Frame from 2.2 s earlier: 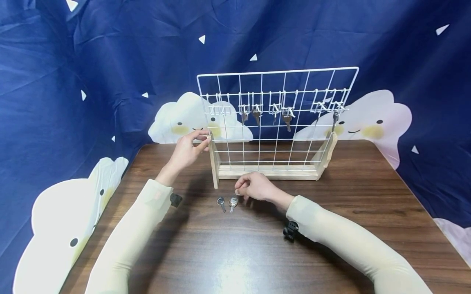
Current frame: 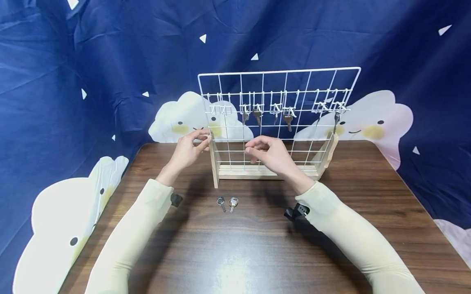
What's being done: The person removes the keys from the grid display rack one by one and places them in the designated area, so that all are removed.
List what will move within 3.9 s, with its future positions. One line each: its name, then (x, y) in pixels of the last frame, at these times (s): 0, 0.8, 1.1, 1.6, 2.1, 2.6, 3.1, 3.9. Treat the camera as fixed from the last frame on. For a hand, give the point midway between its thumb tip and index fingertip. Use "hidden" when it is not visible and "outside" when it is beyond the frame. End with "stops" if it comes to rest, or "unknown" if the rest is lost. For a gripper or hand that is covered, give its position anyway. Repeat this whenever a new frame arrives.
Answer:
right hand: (251, 149) (254, 131) (253, 128) (253, 122) (251, 119) (250, 116) (250, 117) (253, 122)

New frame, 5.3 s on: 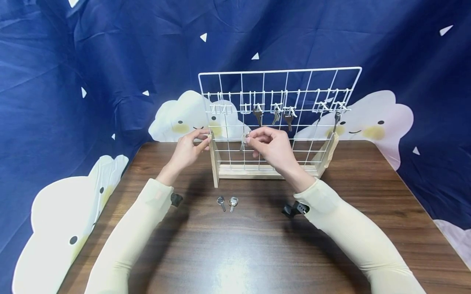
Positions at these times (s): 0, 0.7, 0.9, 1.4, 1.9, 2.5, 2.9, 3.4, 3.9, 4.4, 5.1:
silver key: (244, 142) (243, 159) (243, 163) (244, 172) (242, 183) (242, 195) (243, 200) stops
right hand: (252, 140) (250, 157) (250, 161) (251, 171) (252, 180) (251, 192) (252, 198) (254, 199) (254, 199) (255, 195) (255, 186)

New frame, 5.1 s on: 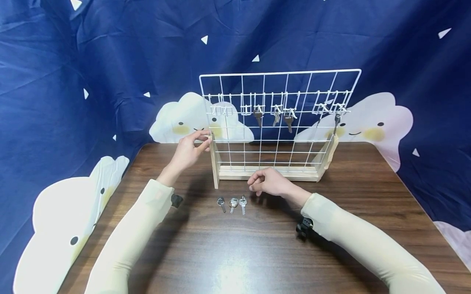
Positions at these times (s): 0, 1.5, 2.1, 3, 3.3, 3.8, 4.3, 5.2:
right hand: (255, 187) (256, 166) (257, 160) (258, 146) (259, 138) (263, 127) (267, 119) (262, 116)

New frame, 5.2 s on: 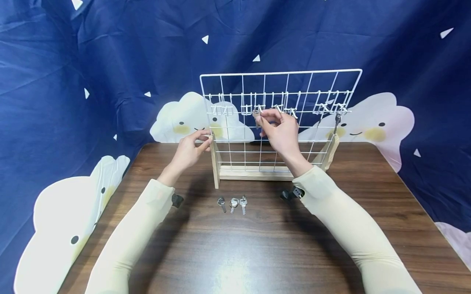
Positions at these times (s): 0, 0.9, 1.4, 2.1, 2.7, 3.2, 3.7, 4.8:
silver key: (257, 118) (255, 119) (257, 121) (260, 126) (262, 126) (262, 129) (262, 140) (257, 167)
right hand: (263, 116) (262, 117) (264, 119) (268, 124) (270, 124) (270, 128) (269, 139) (264, 165)

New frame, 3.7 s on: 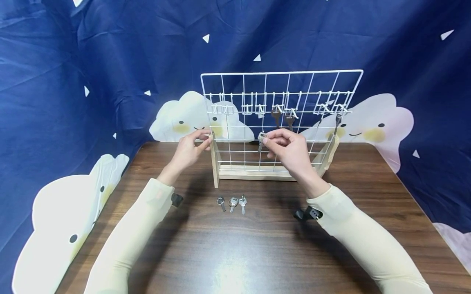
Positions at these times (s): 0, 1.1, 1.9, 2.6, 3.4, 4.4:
silver key: (262, 140) (258, 166) (254, 182) (252, 195) (252, 201) (254, 204)
right hand: (269, 139) (264, 165) (261, 179) (259, 194) (260, 201) (263, 197)

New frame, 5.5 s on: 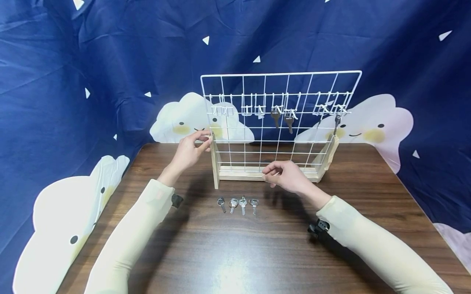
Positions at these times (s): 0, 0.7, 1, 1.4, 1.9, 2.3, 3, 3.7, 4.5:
right hand: (268, 176) (271, 161) (273, 155) (277, 143) (284, 130) (285, 123) (281, 119) stops

